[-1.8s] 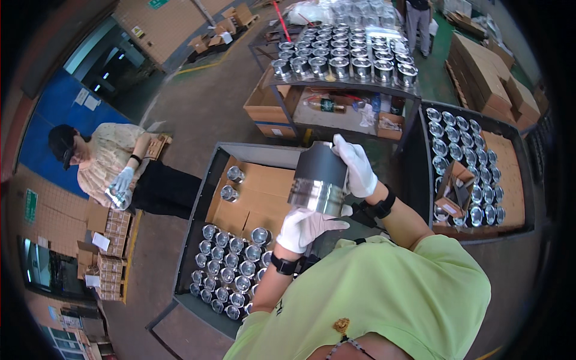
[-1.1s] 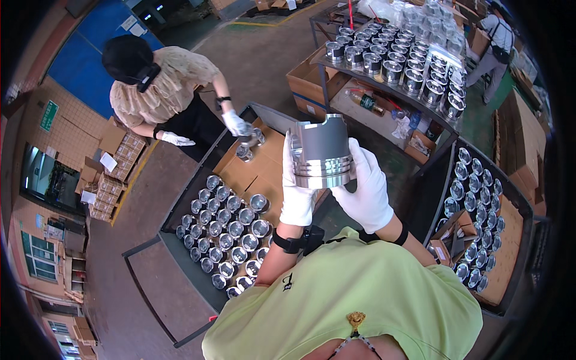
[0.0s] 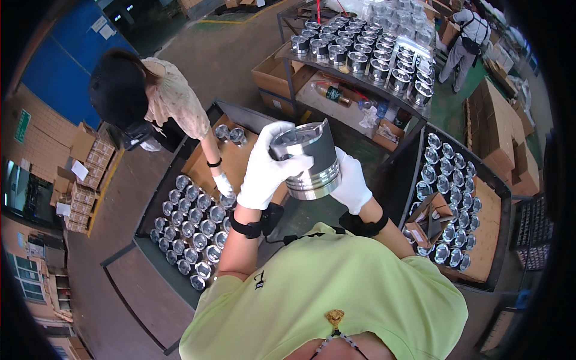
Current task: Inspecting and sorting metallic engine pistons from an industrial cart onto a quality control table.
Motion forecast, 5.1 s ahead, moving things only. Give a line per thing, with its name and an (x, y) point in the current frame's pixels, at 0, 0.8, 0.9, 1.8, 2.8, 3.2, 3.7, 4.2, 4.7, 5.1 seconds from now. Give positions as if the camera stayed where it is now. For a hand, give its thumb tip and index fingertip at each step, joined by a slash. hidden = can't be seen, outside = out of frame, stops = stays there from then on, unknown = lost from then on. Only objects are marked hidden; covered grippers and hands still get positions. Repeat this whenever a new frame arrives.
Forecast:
metal piston with dark skirt: (308, 160) (247, 197) (233, 197) (262, 179) (286, 162) stops
metal piston with dark skirt: hidden hidden hidden (247, 242) (253, 241) (246, 206) (174, 221) (177, 250) (190, 236) (216, 216)
left hand: (304, 159)/(288, 128) (255, 235)/(238, 158) (241, 233)/(225, 162) (264, 264)/(250, 260) (276, 257)/(262, 254) (264, 250)/(259, 250) (188, 235)/(184, 208) (205, 265)/(160, 233) (228, 248)/(165, 226) (243, 229)/(182, 207)
right hand: (313, 174)/(318, 153) (268, 180)/(259, 153) (257, 176)/(245, 156) (271, 192)/(275, 190) (261, 245)/(261, 247) (259, 210)/(259, 209) (210, 222)/(200, 214) (219, 228)/(199, 214) (232, 205)/(212, 196) (246, 185)/(224, 175)

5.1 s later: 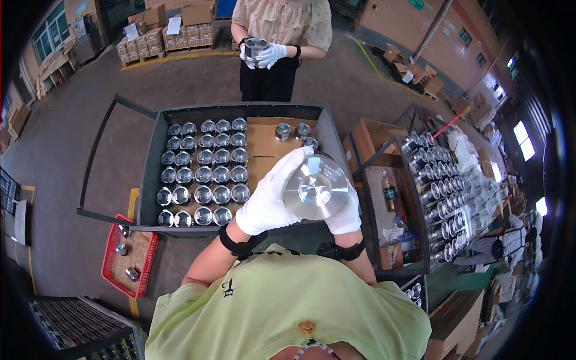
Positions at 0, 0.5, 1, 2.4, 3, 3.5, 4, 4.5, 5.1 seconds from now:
metal piston with dark skirt: (315, 186) (304, 177) (281, 170) (302, 186) (263, 177) (254, 182) (255, 187) (267, 182) (325, 190)
left hand: (309, 213)/(302, 152) (282, 181)/(308, 180) (262, 179)/(265, 165) (280, 195)/(278, 163) (239, 169)/(269, 163) (215, 158)/(243, 148) (248, 191)/(245, 163) (253, 204)/(248, 187) (232, 249)/(226, 235)
right hand: (333, 189)/(326, 166) (324, 178)/(328, 159) (307, 188)/(315, 162) (333, 177)/(310, 173) (277, 212)/(292, 160) (268, 212)/(279, 160) (275, 192)/(269, 184) (272, 177)/(269, 179) (321, 195)/(322, 192)

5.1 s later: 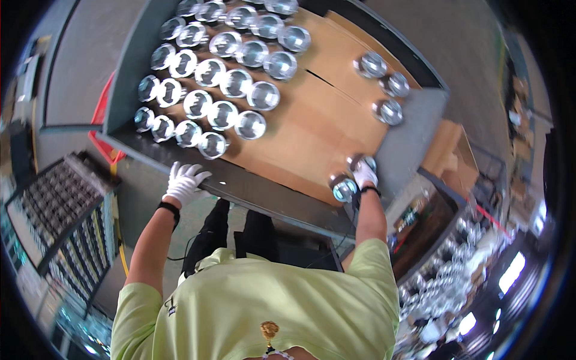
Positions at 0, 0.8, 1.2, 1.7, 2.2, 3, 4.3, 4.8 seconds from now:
metal piston with dark skirt: (250, 125) (249, 126) (270, 188) (199, 306) (201, 348) outside outside (131, 330)
left hand: (205, 197)/(207, 174) (213, 194)/(214, 175) (217, 191)/(216, 170) (213, 285)/(212, 252) (203, 327)/(216, 310) outside/(297, 340) outside/(271, 355) (120, 252)/(151, 267)
right hand: (353, 168)/(357, 162) (252, 132)/(250, 127) (273, 168)/(284, 169) (286, 263)/(266, 252) (275, 303)/(259, 303) (333, 357)/(339, 346) outside (163, 317)/(152, 334)

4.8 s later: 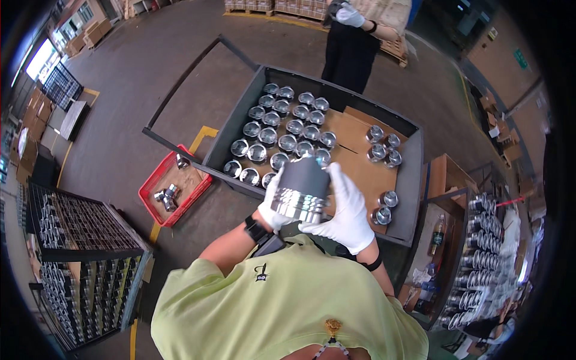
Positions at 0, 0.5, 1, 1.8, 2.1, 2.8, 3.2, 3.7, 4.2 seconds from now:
metal piston with dark skirt: (301, 189) hidden hidden hidden hidden hidden hidden (334, 184) (254, 153)
small open cardboard box of tools: hidden hidden (354, 352) (354, 352) (351, 353) (349, 351) (351, 350) (369, 336) (395, 213)
right hand: (303, 229)/(334, 163) (310, 212)/(314, 206) (356, 245)/(360, 244) (348, 351)/(343, 354) (363, 340)/(347, 341) (361, 329)/(350, 329) (356, 332)/(349, 332) (366, 325)/(368, 328) (376, 213)/(381, 212)

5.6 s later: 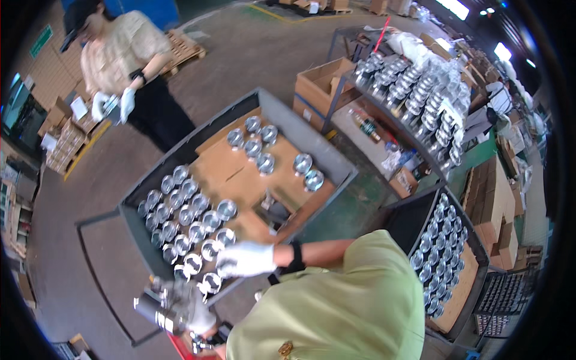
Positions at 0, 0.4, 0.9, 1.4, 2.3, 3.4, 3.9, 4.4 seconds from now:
metal piston with dark skirt: (162, 308) (169, 266) (201, 239) (188, 275) (190, 324) (191, 315) stops
black marker pen: hidden (223, 280) (225, 309) (190, 353) (213, 304) (198, 309) (277, 208) hidden
left hand: (158, 301)/(156, 283) (147, 304)/(151, 290) (172, 315)/(178, 298) (152, 340)/(146, 325) (178, 348)/(184, 340) (151, 298)/(167, 296) (187, 303)/(195, 299) (216, 320)/(219, 316)
right hand: (227, 273)/(221, 265) (232, 287)/(232, 284) (238, 316)/(234, 307) (217, 349)/(189, 356) (220, 305)/(212, 298) (210, 305)/(205, 301) (278, 212)/(279, 206) (252, 257)/(254, 259)

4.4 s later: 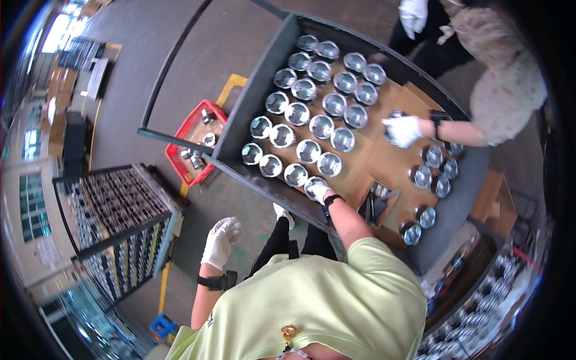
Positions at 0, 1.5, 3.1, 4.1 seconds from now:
metal piston with dark skirt: (314, 187) (205, 333) outside outside
left hand: (225, 224)/(231, 221) (233, 306)/(255, 282) (246, 334)/(280, 350) (252, 359)/(295, 345)
right hand: (307, 188)/(306, 190) (315, 301)/(301, 286) outside (306, 345)/(320, 341)

